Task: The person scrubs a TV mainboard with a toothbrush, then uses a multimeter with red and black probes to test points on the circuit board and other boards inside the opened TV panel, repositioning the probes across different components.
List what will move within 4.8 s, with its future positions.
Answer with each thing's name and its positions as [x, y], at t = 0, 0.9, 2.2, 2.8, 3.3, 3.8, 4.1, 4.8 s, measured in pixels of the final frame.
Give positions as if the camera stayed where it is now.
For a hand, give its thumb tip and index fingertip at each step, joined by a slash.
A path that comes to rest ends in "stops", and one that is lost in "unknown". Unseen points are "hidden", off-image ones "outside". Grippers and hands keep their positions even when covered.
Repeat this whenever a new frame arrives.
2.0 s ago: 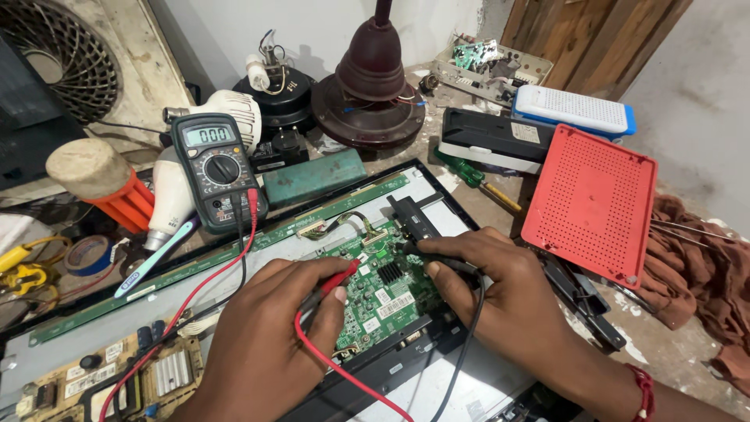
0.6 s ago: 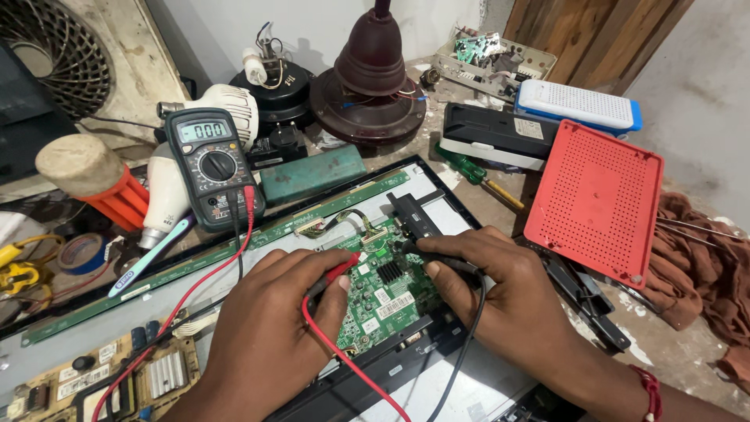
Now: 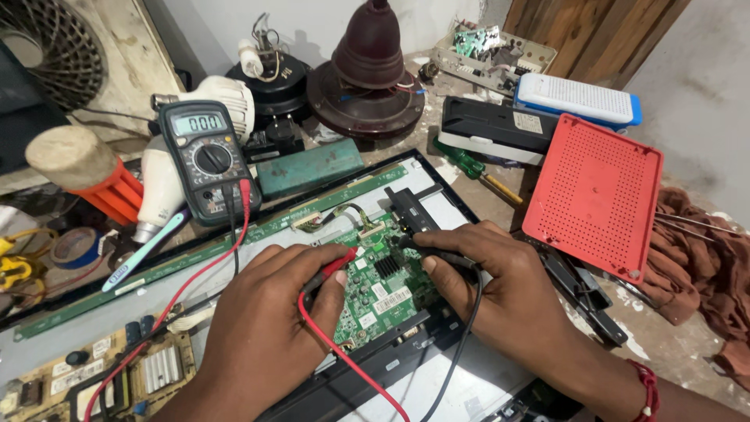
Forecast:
red multimeter probe: [330, 268] [331, 269] [321, 259] [302, 277] [276, 283] [265, 286] [271, 285] [333, 293]
black multimeter probe: [435, 252] [436, 250] [437, 244] [438, 253] [452, 257] [454, 261] [456, 259] [464, 258]
left hand: [337, 279]/[345, 252] [337, 281]/[343, 254] [332, 277]/[340, 240] [314, 288]/[314, 257] [288, 289]/[291, 264] [273, 286]/[275, 265] [280, 288]/[284, 268] [344, 300]/[347, 275]
right hand: [429, 267]/[421, 238] [429, 266]/[422, 237] [428, 259]/[421, 224] [432, 270]/[421, 241] [439, 269]/[429, 248] [442, 270]/[432, 251] [445, 270]/[435, 250] [464, 271]/[441, 253]

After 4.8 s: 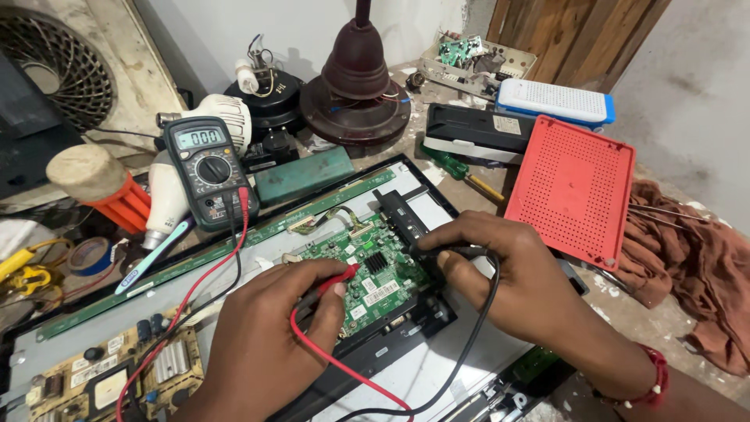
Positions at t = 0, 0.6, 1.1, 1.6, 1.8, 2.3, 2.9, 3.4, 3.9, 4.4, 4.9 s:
red multimeter probe: [327, 286] [328, 292] [315, 313] [312, 318] [313, 317] [305, 320] stops
black multimeter probe: [448, 250] [434, 269] [423, 283] [419, 287] [419, 286] [414, 288] stops
left hand: [337, 292]/[340, 269] [337, 302]/[342, 276] [324, 322]/[329, 298] [317, 331]/[321, 310] [321, 328]/[327, 306] [313, 328]/[321, 302] stops
right hand: [448, 262]/[427, 247] [438, 280]/[418, 264] [429, 298]/[411, 282] [426, 303]/[406, 285] [424, 300]/[407, 284] [420, 302]/[402, 282] [419, 302]/[397, 282] stops

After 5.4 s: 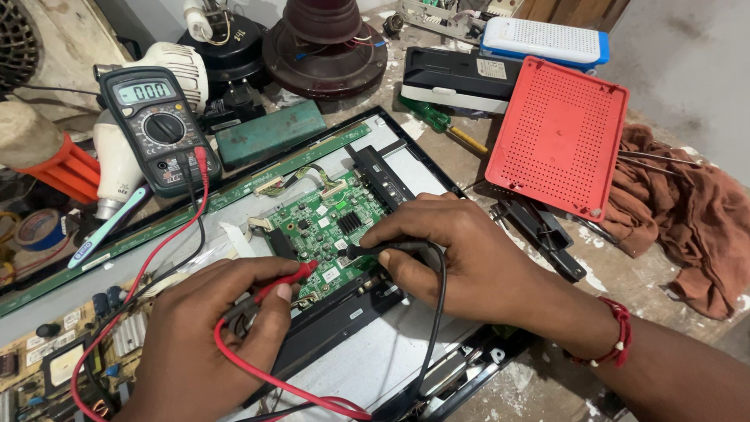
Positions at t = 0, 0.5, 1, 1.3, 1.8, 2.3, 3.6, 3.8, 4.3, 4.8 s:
red multimeter probe: [275, 285] [275, 285] [274, 285] [268, 284] [240, 261] [167, 336] [197, 336] [202, 343] [197, 355] [201, 363]
black multimeter probe: [389, 246] [389, 248] [387, 247] [386, 245] [372, 230] [399, 215] [213, 348] [210, 351] [229, 348] [226, 364]
left hand: [285, 295]/[290, 267] [287, 292]/[293, 265] [283, 294]/[289, 268] [276, 293]/[280, 264] [254, 302]/[262, 263] [151, 414]/[190, 324] [208, 361]/[149, 291] [210, 358]/[160, 289] [178, 354]/[188, 325] [170, 364]/[186, 323]
right hand: [393, 264]/[373, 243] [392, 266]/[370, 246] [394, 266]/[371, 244] [394, 265]/[368, 239] [381, 267]/[361, 237] [461, 259]/[383, 203] outside/[200, 355] [251, 409]/[195, 361] [259, 377]/[224, 331] [264, 382]/[234, 352]

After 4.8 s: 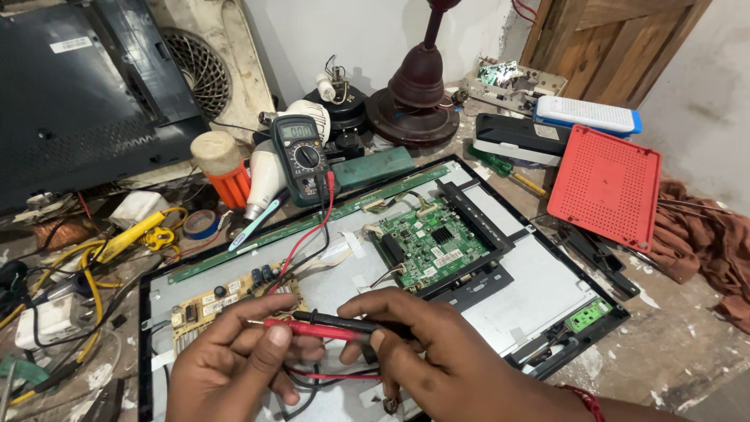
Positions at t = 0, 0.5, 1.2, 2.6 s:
red multimeter probe: [311, 329] [307, 331] [317, 336] [346, 321]
left hand: [279, 332]/[286, 306] [280, 335]/[283, 300] [293, 341]/[299, 312] [297, 315]/[310, 321]
right hand: [374, 338]/[346, 316] [368, 334]/[341, 317] [367, 349]/[347, 315] [388, 331]/[373, 339]

